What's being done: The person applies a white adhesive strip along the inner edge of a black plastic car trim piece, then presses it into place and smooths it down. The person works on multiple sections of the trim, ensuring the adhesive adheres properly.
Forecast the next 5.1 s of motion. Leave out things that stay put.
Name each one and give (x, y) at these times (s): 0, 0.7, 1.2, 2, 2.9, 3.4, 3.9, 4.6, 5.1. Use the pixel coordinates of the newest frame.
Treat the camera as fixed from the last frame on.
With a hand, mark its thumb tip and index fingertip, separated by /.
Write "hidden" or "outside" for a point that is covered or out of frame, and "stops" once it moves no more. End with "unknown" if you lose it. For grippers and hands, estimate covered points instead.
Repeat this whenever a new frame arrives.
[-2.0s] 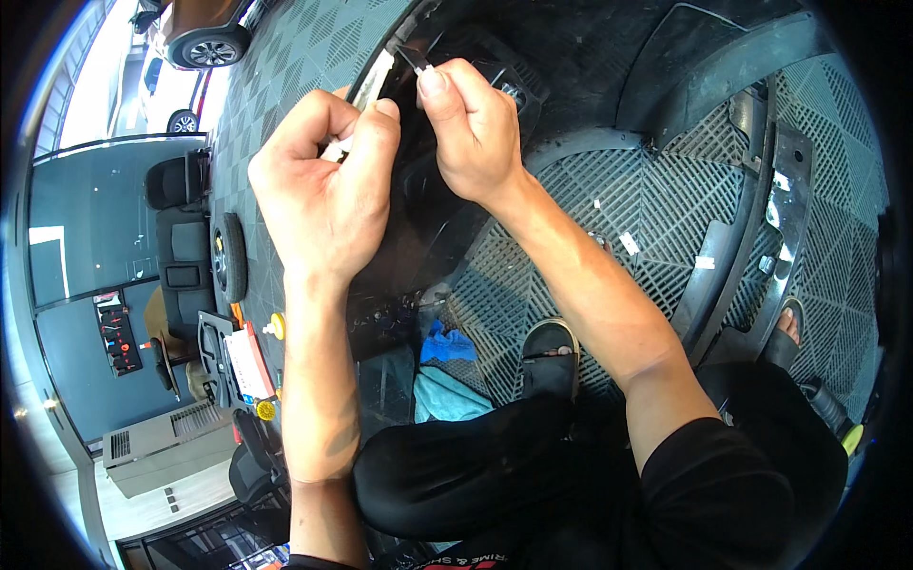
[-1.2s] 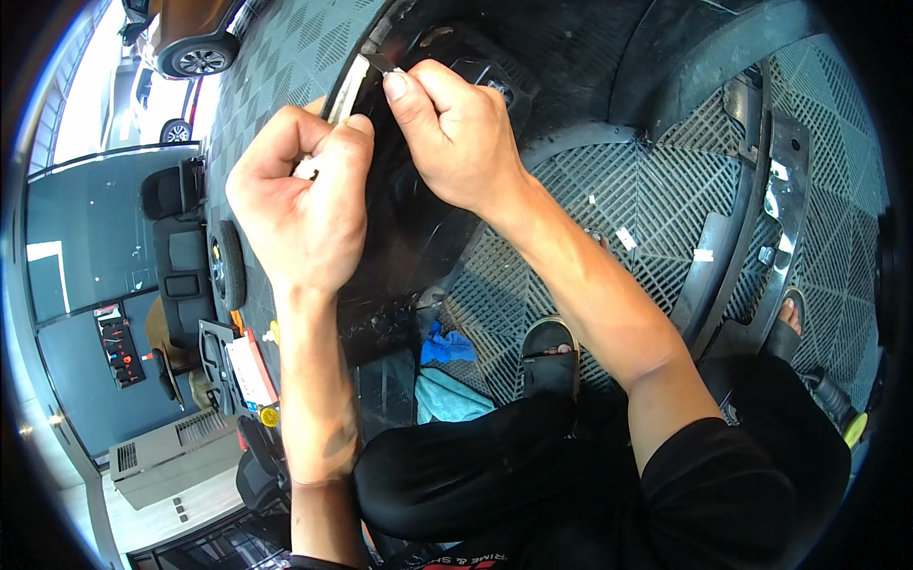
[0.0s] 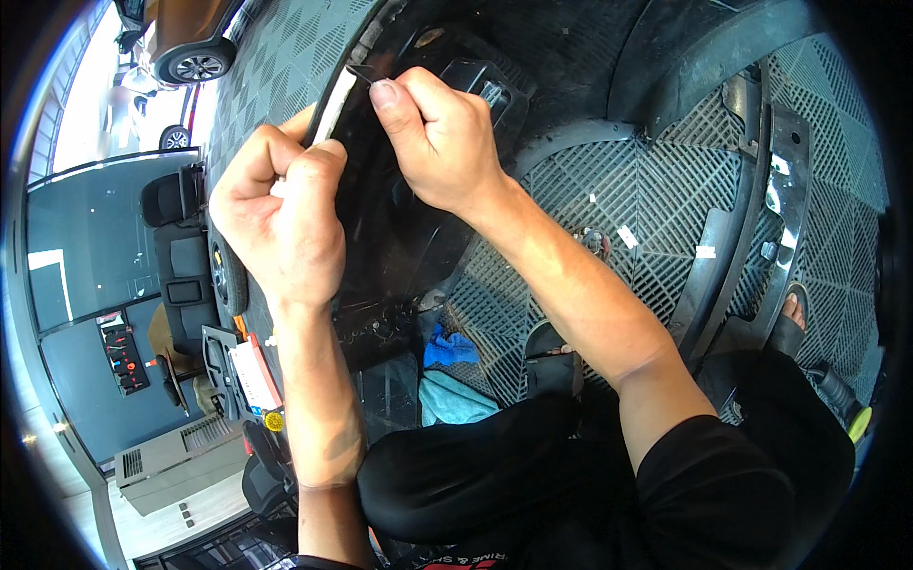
utility knife: (369, 80) (372, 88) (372, 98) (378, 84) (371, 81) (365, 94) (376, 94) (366, 101) (372, 91)
white adhesive strip: (332, 110) (327, 125) (307, 125) (311, 135) (300, 165) (297, 158) (263, 183) (253, 170) (258, 169)
left hand: (325, 145)/(316, 181) (314, 172)/(307, 200) (285, 159)/(278, 196) (297, 168)/(294, 167) (262, 222)/(284, 219) (245, 228)/(275, 225) (210, 229)/(247, 226) (211, 210)/(249, 181) (216, 216)/(258, 189)
right hand: (372, 95)/(394, 117) (372, 102)/(399, 128) (373, 113)/(399, 144) (378, 103)/(390, 122) (370, 102)/(395, 123) (366, 110)/(400, 140) (380, 109)/(391, 146) (370, 114)/(371, 144) (374, 105)/(381, 112)

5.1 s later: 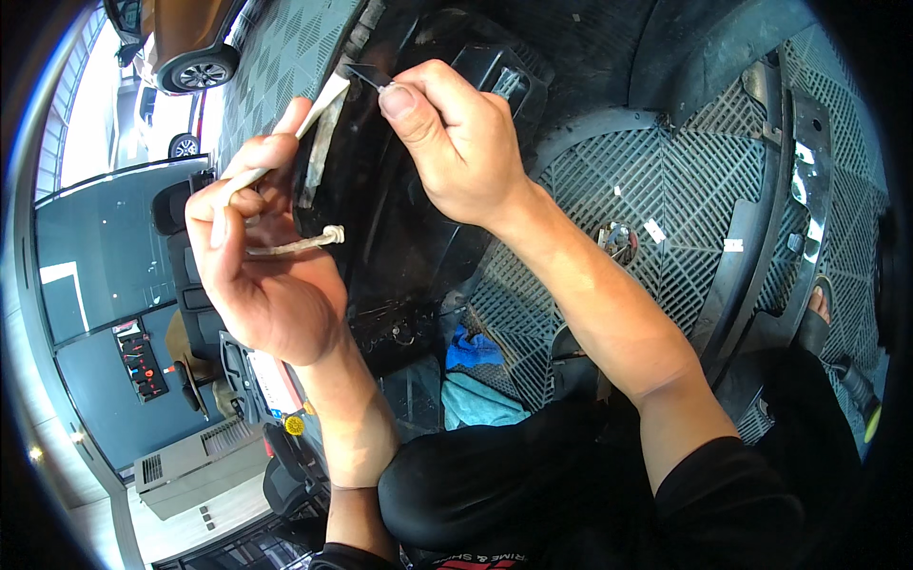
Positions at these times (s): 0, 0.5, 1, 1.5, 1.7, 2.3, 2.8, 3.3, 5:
utility knife: (379, 81) (374, 58) (363, 57) (360, 57) (357, 60) (354, 71) (369, 69) (360, 70) (340, 152)
white adhesive strip: (253, 175) (253, 176) (254, 177) (254, 167) (251, 166) (245, 174) (246, 168) (249, 164) (269, 252)
left hand: (208, 232)/(253, 199) (208, 230)/(253, 197) (209, 221)/(252, 195) (204, 209)/(245, 186) (202, 205)/(243, 186) (203, 215)/(241, 191) (204, 207)/(242, 185) (207, 204)/(245, 182) (183, 230)/(218, 227)
right hand: (383, 96)/(391, 104) (377, 69)/(421, 107) (370, 65)/(413, 106) (367, 64)/(412, 104) (366, 67)/(411, 105) (366, 74)/(399, 124) (377, 84)/(390, 112) (367, 83)/(392, 131) (347, 159)/(381, 182)

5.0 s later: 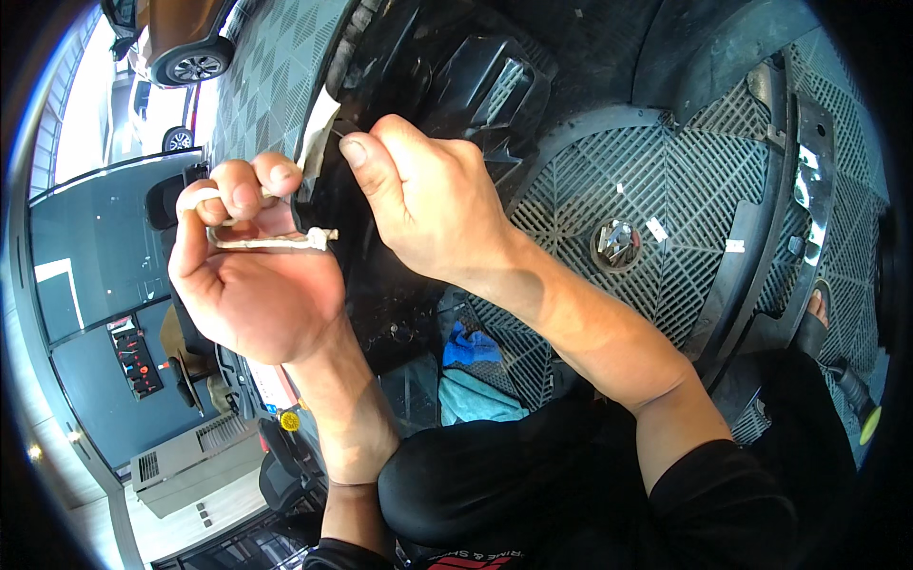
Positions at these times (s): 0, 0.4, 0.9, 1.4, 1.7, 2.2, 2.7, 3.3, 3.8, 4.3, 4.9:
utility knife: (341, 137) (339, 144) (332, 171) (340, 189) (377, 112) (356, 90) (349, 90) (343, 92) (342, 115) (339, 141) (435, 127)
white adhesive strip: (264, 242) (265, 230) (263, 229) (262, 228) (257, 258) (257, 253) (258, 251) (261, 237) (257, 234) (258, 231) (259, 370)
left hand: (173, 220)/(210, 216) (175, 211)/(210, 207) (175, 209)/(208, 203) (174, 216)/(206, 208) (161, 248)/(200, 240) (166, 234)/(205, 229) (173, 222)/(207, 223) (174, 207)/(207, 209) (176, 205)/(208, 208) (175, 206)/(208, 211) (269, 398)/(257, 340)
right hand: (348, 144)/(383, 169) (343, 160)/(373, 181) (337, 188)/(363, 202) (345, 207)/(375, 219) (382, 128)/(398, 164) (362, 103)/(378, 143) (353, 104)/(379, 142) (353, 102)/(384, 140) (347, 127)/(381, 156) (342, 151)/(376, 177) (439, 143)/(445, 166)

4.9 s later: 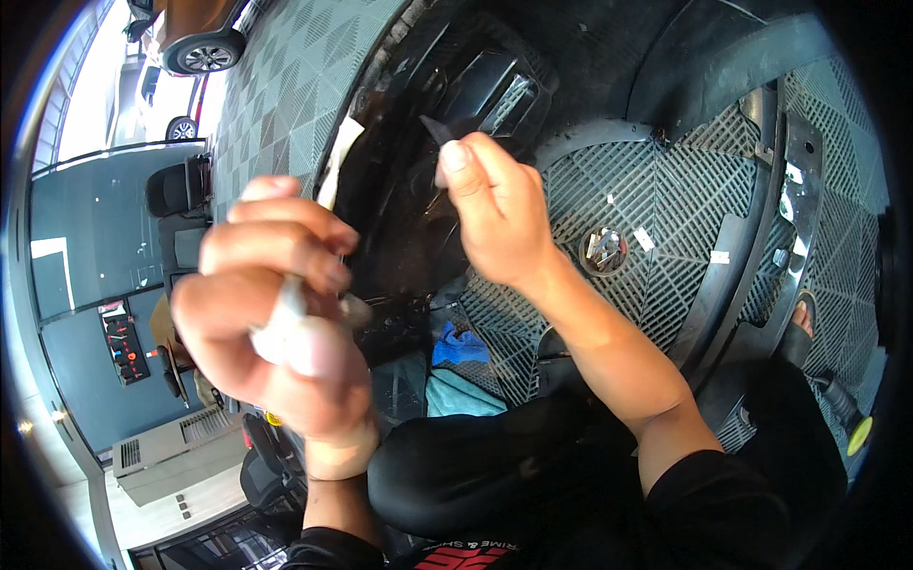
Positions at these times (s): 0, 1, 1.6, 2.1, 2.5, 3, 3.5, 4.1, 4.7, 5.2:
utility knife: (441, 137) (472, 34) (427, 45) (381, 60) (375, 52) (376, 57) (375, 49) (382, 46) (403, 27) (443, 5)
white adhesive strip: (285, 325) (421, 253) (459, 204) (454, 204) (455, 201) (377, 189) (386, 164) (385, 171) (406, 156) (386, 174)
left hand: (294, 347)/(284, 301) (340, 195)/(396, 136) (371, 132)/(415, 105) (370, 135)/(409, 113) (370, 133)/(411, 107) (405, 215)/(315, 202) (337, 201)/(340, 154) (330, 213)/(325, 174) (353, 205)/(341, 170) (341, 205)/(332, 163)
right hand: (443, 152)/(447, 173) (495, 52)/(458, 19) (446, 49)/(421, 22) (407, 50)/(373, 40) (405, 48)/(365, 35) (404, 58)/(376, 36) (408, 53)/(386, 30) (414, 55)/(387, 30) (433, 36)/(407, 12) (472, 10)/outside

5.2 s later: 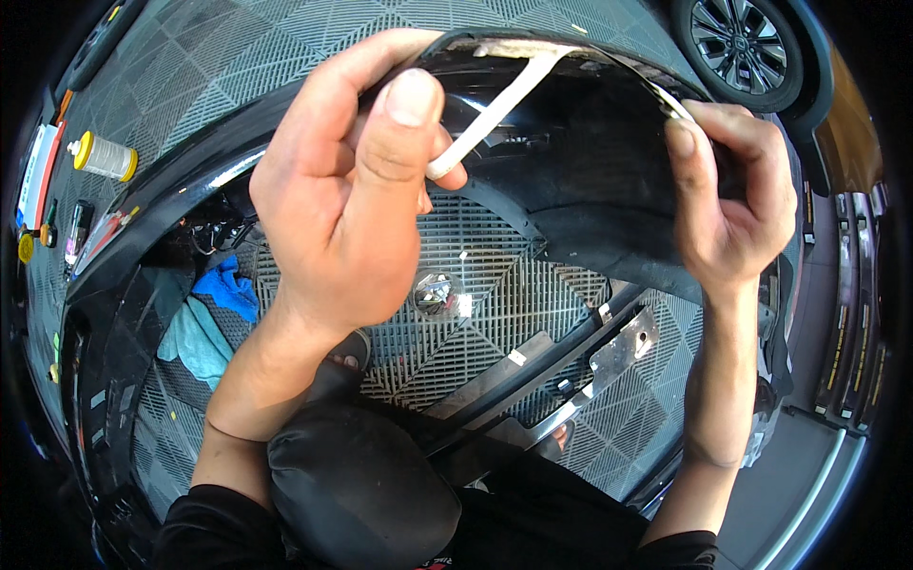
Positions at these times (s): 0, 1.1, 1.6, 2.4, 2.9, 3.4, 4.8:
utility knife: (668, 101) (628, 55) (621, 56) (652, 103) (631, 74) (630, 64) (642, 105)
white adhesive strip: (489, 117) (522, 93) (515, 89) (508, 96) (518, 98) (521, 102) (504, 106)
left hand: (418, 82)/(428, 26) (484, 118)/(432, 40) (472, 118)/(423, 24) (466, 133)/(416, 34) (475, 144)/(432, 43) (479, 144)/(436, 42) (462, 151)/(428, 33)
right hand: (672, 129)/(687, 107) (643, 88)/(656, 58) (626, 90)/(644, 59) (659, 135)/(676, 102) (651, 105)/(661, 67) (653, 90)/(660, 56) (641, 119)/(665, 109)

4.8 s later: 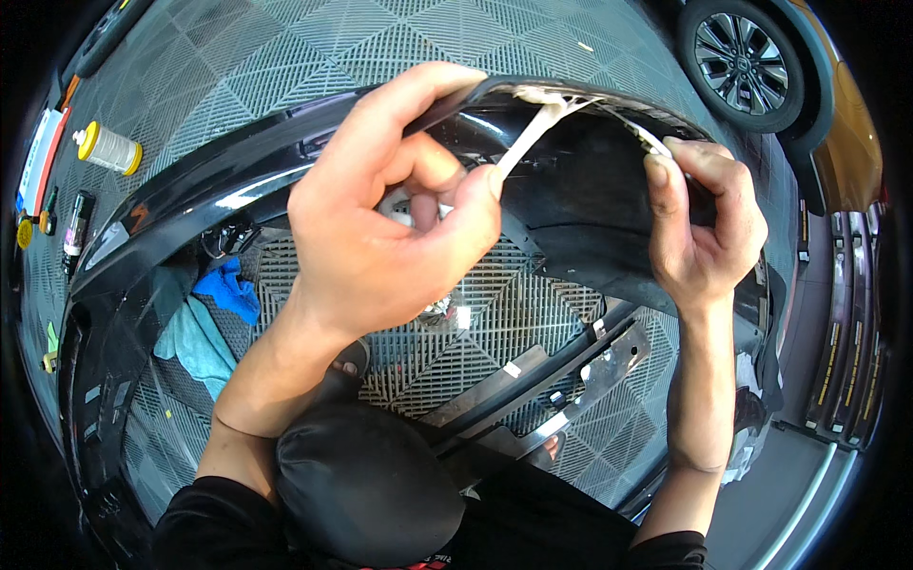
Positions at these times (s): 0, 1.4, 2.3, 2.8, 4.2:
utility knife: (649, 141) (497, 117) (446, 108) (429, 109) (429, 103)
white adhesive strip: (525, 140) (480, 135) (463, 144) (436, 143) (424, 141)
left hand: (482, 179)/(459, 63) (446, 173)/(437, 153) (421, 196)/(403, 164) (387, 198)/(354, 170) (362, 189)/(340, 169)
right hand: (647, 154)/(671, 147) (508, 141)/(474, 114) (441, 125)/(417, 109) (422, 131)/(408, 118) (410, 121)/(413, 113)

